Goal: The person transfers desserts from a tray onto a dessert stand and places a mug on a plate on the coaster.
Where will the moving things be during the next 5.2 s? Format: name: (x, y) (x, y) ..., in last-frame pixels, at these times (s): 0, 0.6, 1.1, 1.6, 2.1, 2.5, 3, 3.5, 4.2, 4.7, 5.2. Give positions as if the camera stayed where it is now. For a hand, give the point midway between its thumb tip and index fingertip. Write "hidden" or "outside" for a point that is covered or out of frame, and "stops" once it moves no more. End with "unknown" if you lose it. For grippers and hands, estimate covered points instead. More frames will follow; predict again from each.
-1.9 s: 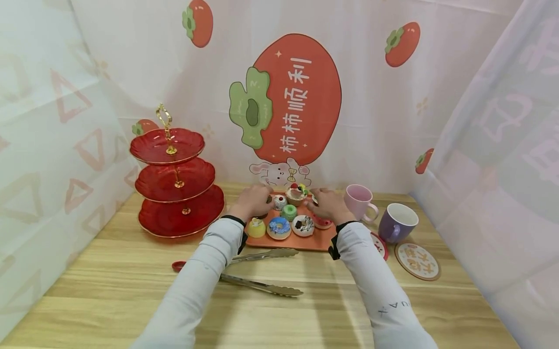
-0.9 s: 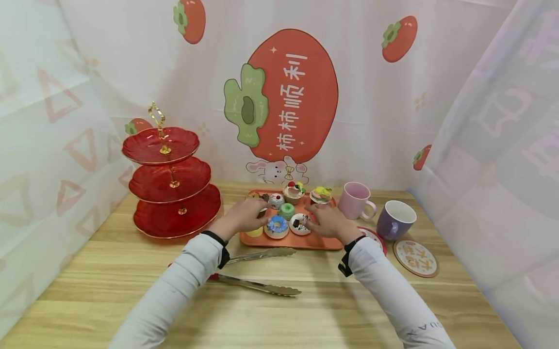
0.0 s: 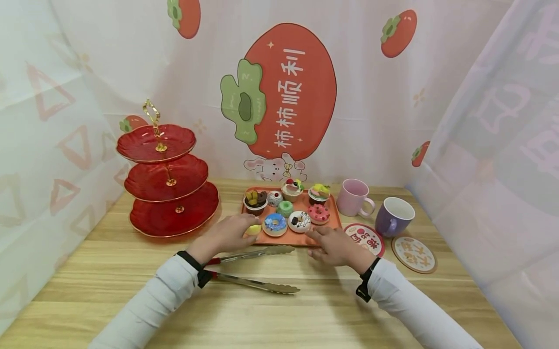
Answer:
metal tongs with red handle: (238, 269) (238, 269) (238, 268) (239, 268) (238, 268) (238, 269) (241, 264) (240, 257) (239, 249) (237, 245) (236, 239)
left hand: (255, 233) (237, 252) (218, 270) (218, 270) (218, 271) (218, 273) (221, 269) (223, 262) (224, 256) (223, 251) (222, 248)
right hand: (303, 244) (307, 260) (311, 265) (312, 266) (312, 265) (313, 265) (315, 264) (322, 255) (334, 242) (338, 237) (339, 241)

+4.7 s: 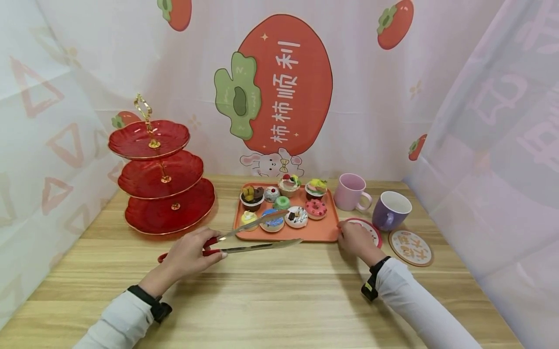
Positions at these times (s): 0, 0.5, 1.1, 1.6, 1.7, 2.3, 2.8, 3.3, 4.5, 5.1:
metal tongs with red handle: (233, 241) (232, 236) (228, 224) (220, 218) (219, 218) (217, 216) (219, 215) (221, 214) stops
left hand: (219, 248) (218, 245) (207, 239) (198, 234) (197, 234) (196, 233) (199, 230) (202, 230) (202, 227) (201, 225)

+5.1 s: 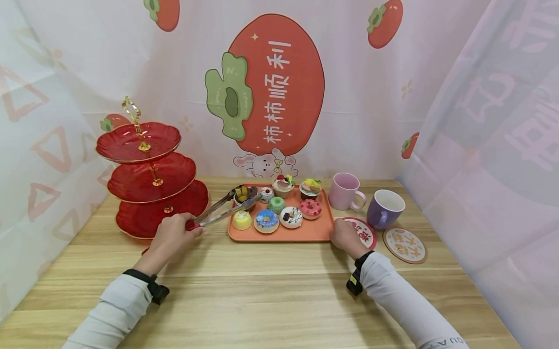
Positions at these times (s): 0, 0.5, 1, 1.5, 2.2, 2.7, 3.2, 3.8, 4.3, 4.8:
metal tongs with red handle: (214, 212) (208, 211) (198, 209) (184, 207) (171, 212) (166, 215) (165, 217) (164, 218) (162, 219) (160, 221)
chocolate cupcake with orange topping: (245, 196) (241, 191) (229, 187) (213, 182) (199, 185) (194, 189) (190, 192) stops
left hand: (194, 228) (189, 227) (178, 225) (165, 223) (150, 229) (145, 232) (144, 236) stops

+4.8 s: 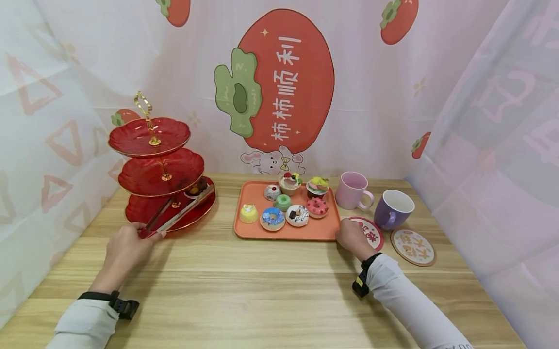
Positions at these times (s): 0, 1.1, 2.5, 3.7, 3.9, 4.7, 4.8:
metal tongs with red handle: (168, 216) (162, 228) (162, 234) (199, 217) (208, 214) (233, 211) (235, 211)
left hand: (148, 233) (138, 254) (134, 258) (177, 238) (186, 234) (211, 228) (214, 226)

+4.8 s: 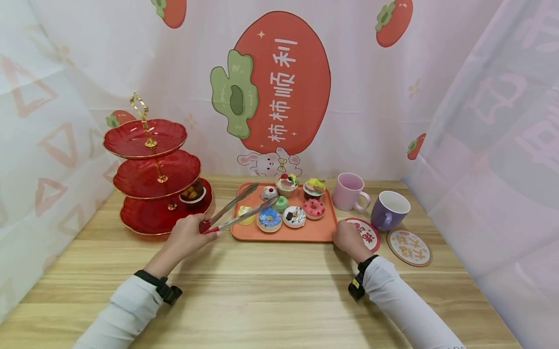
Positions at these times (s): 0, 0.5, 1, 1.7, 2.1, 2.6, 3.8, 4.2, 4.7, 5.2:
metal tongs with red handle: (231, 212) (243, 207) (250, 205) (258, 198) (259, 198) (259, 198) (259, 198) (253, 195) (241, 192) (228, 196)
cream cupcake with mixed fruit: (287, 183) (287, 183) (287, 183) (287, 183) (287, 183) (286, 183) (287, 182) (281, 179) (272, 175) (259, 177)
left hand: (210, 228) (223, 223) (235, 220) (242, 216) (245, 214) (246, 212) (246, 210) (240, 209) (228, 207) (211, 210)

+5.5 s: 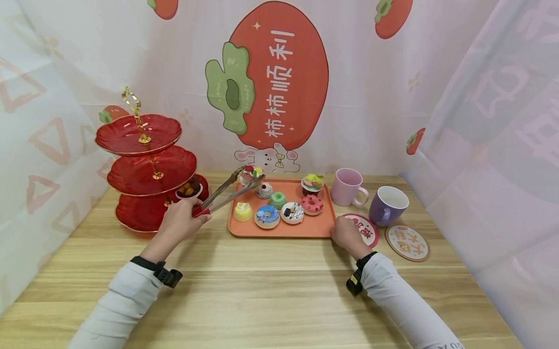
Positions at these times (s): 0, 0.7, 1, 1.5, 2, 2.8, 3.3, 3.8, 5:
metal tongs with red handle: (217, 197) (198, 209) (193, 213) (185, 220) (169, 226) (135, 235) (111, 236) (107, 234) (104, 238)
cream cupcake with mixed fruit: (251, 176) (234, 186) (230, 188) (223, 191) (208, 195) (176, 201) (151, 204) (145, 206) (140, 209)
left hand: (201, 212) (179, 228) (173, 232) (165, 241) (147, 247) (110, 256) (89, 258) (86, 255) (82, 262)

